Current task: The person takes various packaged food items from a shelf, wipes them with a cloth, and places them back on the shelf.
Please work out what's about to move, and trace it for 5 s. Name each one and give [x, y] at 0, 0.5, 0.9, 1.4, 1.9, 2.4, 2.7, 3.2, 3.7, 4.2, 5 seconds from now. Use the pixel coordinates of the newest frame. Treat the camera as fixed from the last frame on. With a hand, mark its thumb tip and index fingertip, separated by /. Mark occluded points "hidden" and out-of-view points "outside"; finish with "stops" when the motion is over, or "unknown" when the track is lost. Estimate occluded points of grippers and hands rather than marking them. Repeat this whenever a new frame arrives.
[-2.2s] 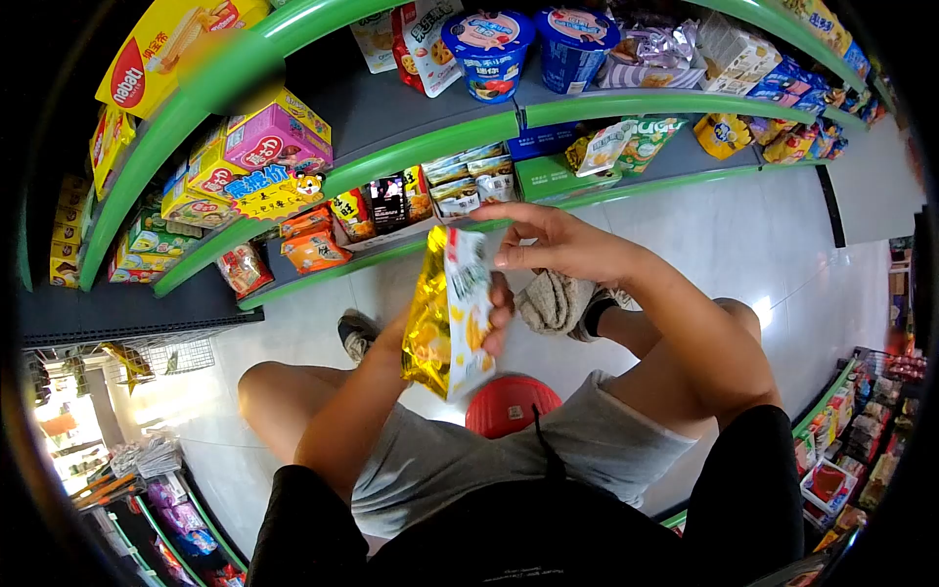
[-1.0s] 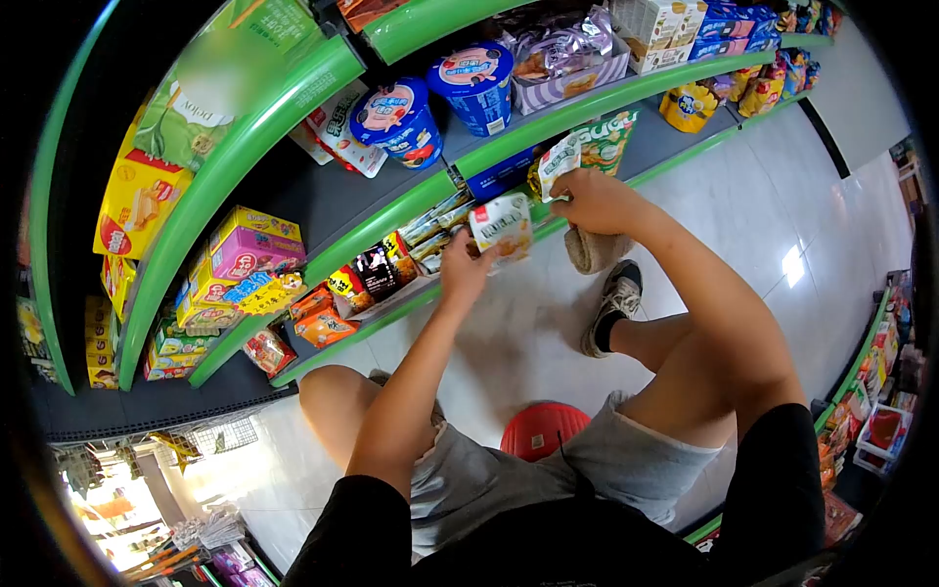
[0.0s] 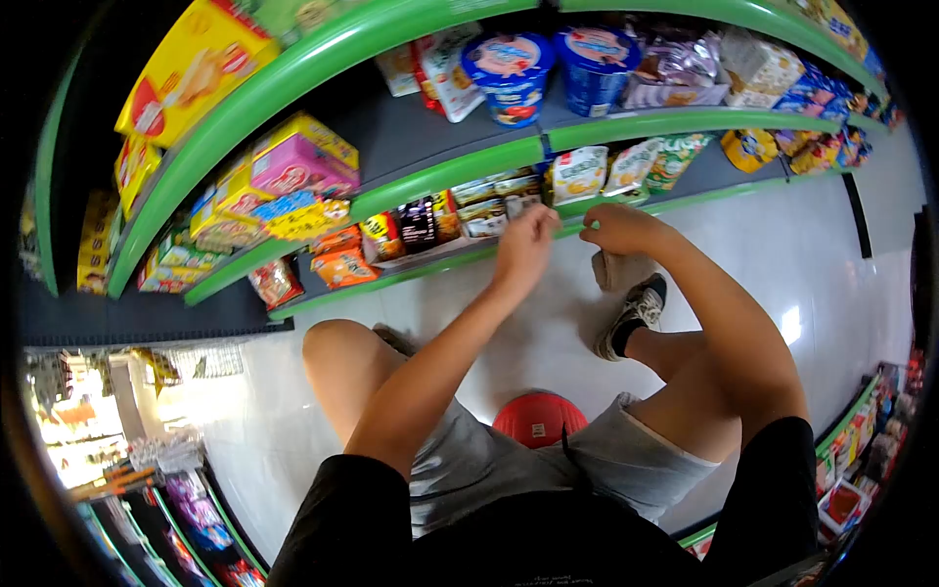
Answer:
beige cleaning cloth: [619, 269] [547, 311] [424, 360] [432, 320] [478, 294] [493, 262] [481, 217] [481, 341] [516, 324] [447, 328] [447, 370]
white and red strawberry snack pouch: [449, 73] [449, 73] [449, 73] [449, 73] [449, 73] [441, 77] [410, 107] [397, 315] [452, 321] [447, 314] [449, 312]
left hand: [553, 220]/[553, 214] outside unknown
right hand: [583, 240]/[591, 227] [536, 238]/[512, 289] [422, 321]/[398, 334] [407, 308]/[410, 286] [460, 298]/[471, 254] [483, 262]/[497, 231] [472, 214]/[488, 164] [455, 323]/[446, 297] [500, 306]/[499, 292] [477, 343]/[444, 308] [473, 389]/[436, 356]

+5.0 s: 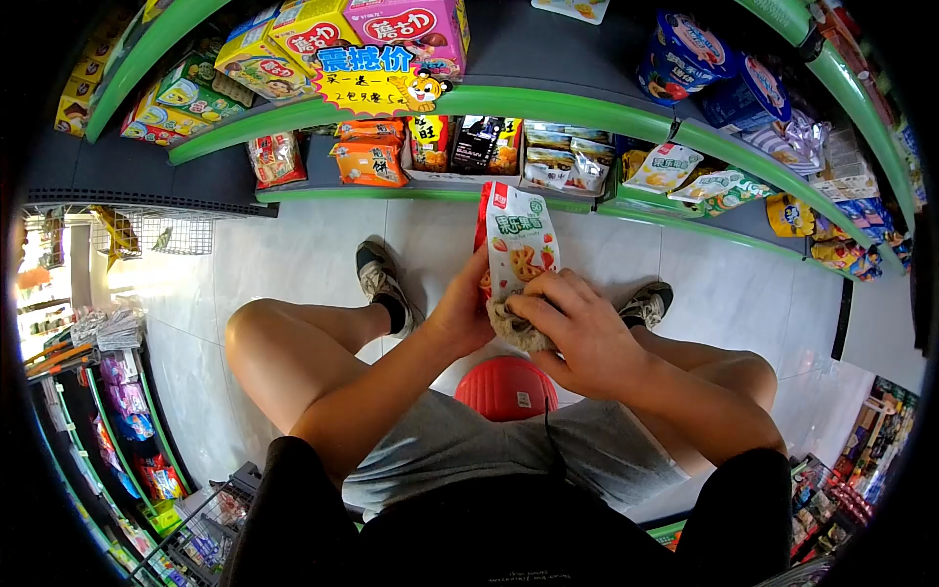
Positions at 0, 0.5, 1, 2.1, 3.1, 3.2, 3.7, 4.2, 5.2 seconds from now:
beige cleaning cloth: [518, 323] [545, 288] [550, 283] [584, 233] [545, 310] [548, 314] [586, 237] [623, 227] [541, 291]
white and red strawberry snack pouch: [516, 252] [535, 246] [545, 269] [564, 320] [546, 265] [548, 270] [571, 329] [542, 272] [537, 269]
left hand: [490, 243]/[535, 246] [496, 233]/[536, 235] [517, 258]/[555, 264] [549, 298]/[573, 287] [518, 273]/[547, 261] [520, 268]/[551, 267] [559, 315]/[578, 297] [510, 262]/[544, 266] [508, 258]/[546, 264]
right hand: [537, 351]/[515, 304] [559, 322]/[550, 269] [544, 307]/[559, 254] [577, 244]/[601, 215] [546, 345]/[546, 300] [544, 339]/[550, 293] [576, 248]/[598, 216] [609, 237]/[629, 206] [548, 321]/[548, 269]

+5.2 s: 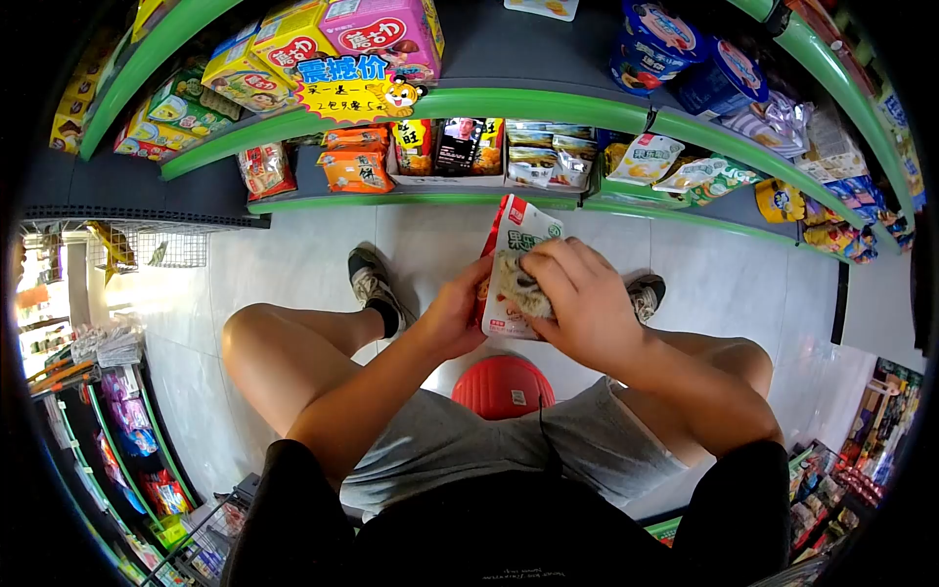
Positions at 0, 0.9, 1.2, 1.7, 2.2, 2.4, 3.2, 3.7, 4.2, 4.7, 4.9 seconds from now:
beige cleaning cloth: [521, 285] [590, 268] [553, 332] [563, 326] [583, 231] [559, 273] [514, 271] [476, 375] [509, 288] [520, 289] [521, 279]
white and red strawberry snack pouch: [519, 264] [505, 233] [525, 260] [518, 255] [543, 246] [518, 274] [518, 285] [485, 235] [508, 254] [525, 287] [523, 293]
left hand: [490, 255]/[529, 259] [464, 229]/[495, 218] [491, 253]/[522, 245] [496, 242]/[497, 224] [512, 237]/[504, 207] [519, 249]/[518, 230] [497, 259]/[525, 266] [455, 220]/[490, 224] [479, 231]/[504, 233] [500, 261]/[526, 265] [497, 262]/[524, 266]
right hand: [530, 314]/[526, 262] [600, 204]/[587, 215] [573, 233]/[537, 239] [562, 241]/[542, 236] [561, 237]/[582, 218] [535, 268]/[559, 238] [518, 298]/[511, 254] [488, 386]/[477, 355] [520, 320]/[518, 271] [525, 319]/[520, 264] [523, 306]/[525, 257]

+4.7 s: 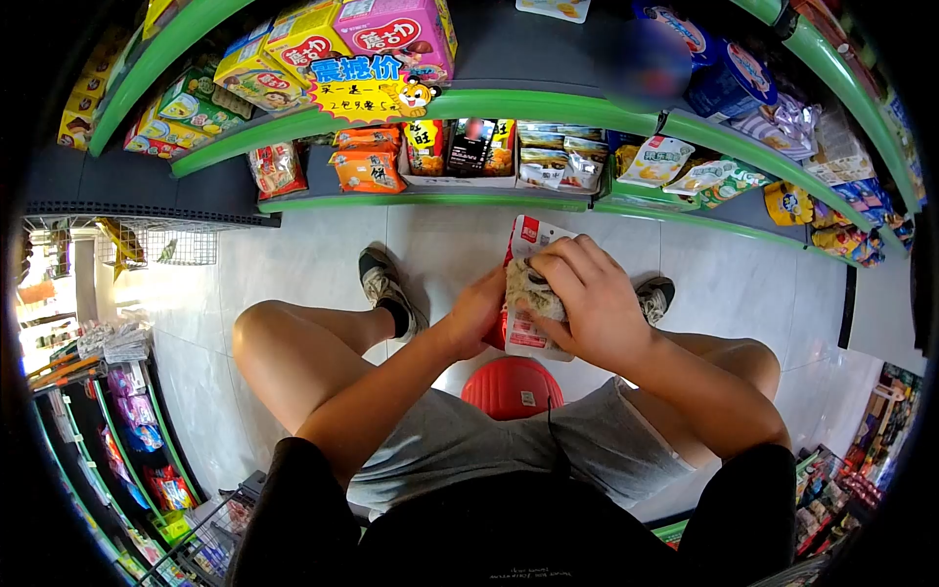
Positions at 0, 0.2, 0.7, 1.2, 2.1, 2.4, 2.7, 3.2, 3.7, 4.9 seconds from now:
beige cleaning cloth: [533, 289] [533, 279] [545, 249] [556, 229] [543, 267] [554, 242] [591, 212] [572, 328] [594, 298] [610, 305]
white and red strawberry snack pouch: [537, 288] [535, 294] [545, 323] [550, 320] [545, 329] [556, 336] [548, 315] [509, 268] [532, 244] [538, 261]
left hand: [513, 262]/[538, 266] [510, 262]/[536, 267] [529, 283]/[550, 287] [538, 294]/[555, 286] [533, 300]/[546, 302] [555, 308]/[569, 294] [539, 297]/[549, 262] [512, 255]/[504, 230] [507, 248]/[515, 234] [503, 247]/[512, 246]
right hand: [538, 320]/[533, 265] [535, 306]/[538, 258] [544, 264]/[556, 223] [553, 244]/[570, 205] [542, 285]/[550, 244] [551, 256]/[564, 222] [587, 204]/[603, 175] [531, 291]/[549, 275] [574, 250]/[573, 245] [579, 276]/[575, 273]

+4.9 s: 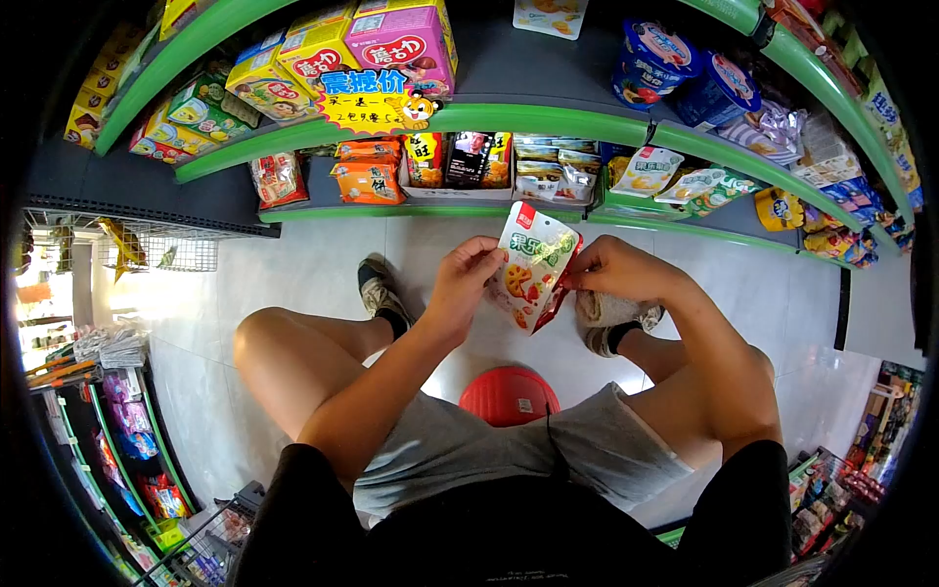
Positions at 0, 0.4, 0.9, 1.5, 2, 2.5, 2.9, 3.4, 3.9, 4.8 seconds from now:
beige cleaning cloth: [605, 308] [586, 282] [590, 286] [680, 279] [749, 273] [703, 254] [719, 174] [699, 152] [665, 120] [588, 263]
white and red strawberry snack pouch: [534, 267] [533, 260] [538, 259] [600, 291] [658, 253] [682, 202] [723, 103] [697, 81] [670, 62] [656, 55]
white and yellow snack pouch: [549, 16] [549, 16] [549, 16] [549, 16] [549, 16] [549, 16] [558, 8] [538, 14] [536, 82] [507, 264]
left hand: [501, 254]/[509, 253] [501, 253]/[509, 255] [503, 253]/[511, 255] [540, 243]/[553, 218] [675, 88]/[663, 53] [679, 54]/[681, 44] [563, 23]/outside [528, 5]/outside [522, 91]/[523, 77] [487, 284]/[495, 271]
right hand: [574, 281]/[570, 279] [576, 258]/[573, 247] [580, 266]/[577, 258] [642, 278]/[638, 276] [690, 255]/[686, 254] [714, 207]/[707, 202] [746, 135]/[735, 143] [728, 108]/[716, 114] [696, 82]/[687, 92] [566, 231]/[586, 203]

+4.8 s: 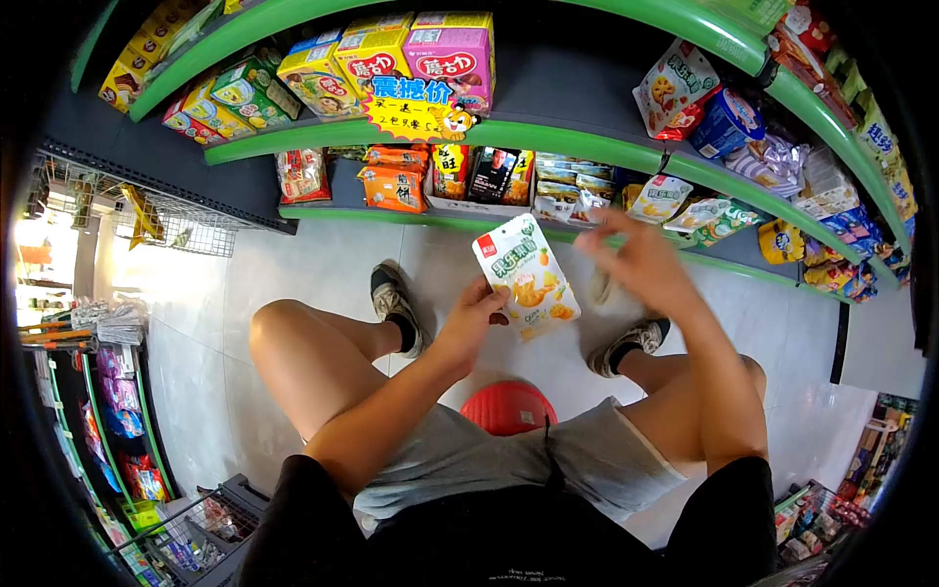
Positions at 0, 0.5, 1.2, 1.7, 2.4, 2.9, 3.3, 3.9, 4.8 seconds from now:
beige cleaning cloth: [603, 274] [590, 351] [551, 265] [546, 263] [514, 302] [521, 319] [588, 242] [535, 294] [556, 262]
white and yellow snack pouch: [525, 274] [522, 280] [544, 306] [547, 308] [520, 274] [522, 271] [517, 267] [528, 294] [547, 350]
left hand: [507, 290]/[514, 279] [491, 264]/[525, 265] [534, 297]/[559, 292] [527, 280]/[558, 287] [495, 273]/[532, 269] [494, 264]/[535, 267] [491, 252]/[527, 250] [517, 282]/[542, 283] [551, 333]/[565, 315]
right hand: [586, 243]/[603, 220] [549, 299]/[541, 310] [551, 288]/[556, 240] [548, 286]/[559, 240] [533, 337]/[521, 284] [528, 349]/[522, 301] [591, 258]/[590, 228] [536, 314]/[543, 265] [556, 266]/[572, 240]

